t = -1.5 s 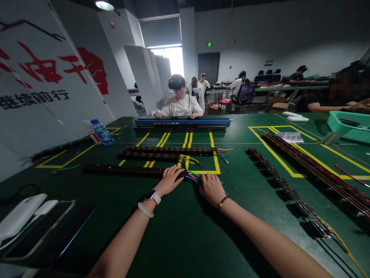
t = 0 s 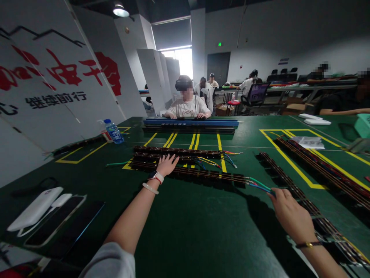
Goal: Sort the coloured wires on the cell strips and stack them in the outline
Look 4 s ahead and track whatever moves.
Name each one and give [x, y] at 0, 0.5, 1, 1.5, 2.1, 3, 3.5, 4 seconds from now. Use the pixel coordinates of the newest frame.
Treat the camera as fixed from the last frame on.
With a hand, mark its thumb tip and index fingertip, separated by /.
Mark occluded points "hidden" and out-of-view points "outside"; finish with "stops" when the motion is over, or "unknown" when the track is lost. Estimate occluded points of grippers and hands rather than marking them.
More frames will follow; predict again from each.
dark cell strip with blue, green and red wires: [190, 173] [182, 168] [172, 163] [169, 163] [170, 160] stops
dark cell strip with red wire: [325, 171] [325, 171] [325, 171] [325, 171] [356, 191] [349, 188] [348, 186] [260, 148]
left hand: [179, 160]/[175, 156] [172, 155]/[172, 154] [165, 153]/[167, 153] [164, 150]/[162, 148] [166, 150]/[162, 146] [159, 196]/[158, 184] [153, 198]/[154, 188] [171, 204]/[176, 194]
right hand: [269, 196]/[272, 192] [252, 184]/[255, 184] [237, 172]/[240, 173] [237, 179]/[239, 169] outside outside outside [288, 179]/[302, 168]

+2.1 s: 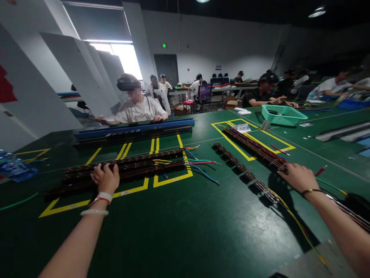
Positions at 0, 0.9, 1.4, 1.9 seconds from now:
dark cell strip with red wire: [267, 157] [263, 155] [263, 153] [209, 138]
left hand: [117, 167]/[111, 164] [113, 231]/[110, 216] [103, 239]/[105, 225] [131, 235]/[136, 218]
right hand: [279, 171]/[285, 168] [279, 171]/[290, 170] [281, 171]/[293, 170] [233, 162]/[239, 150]

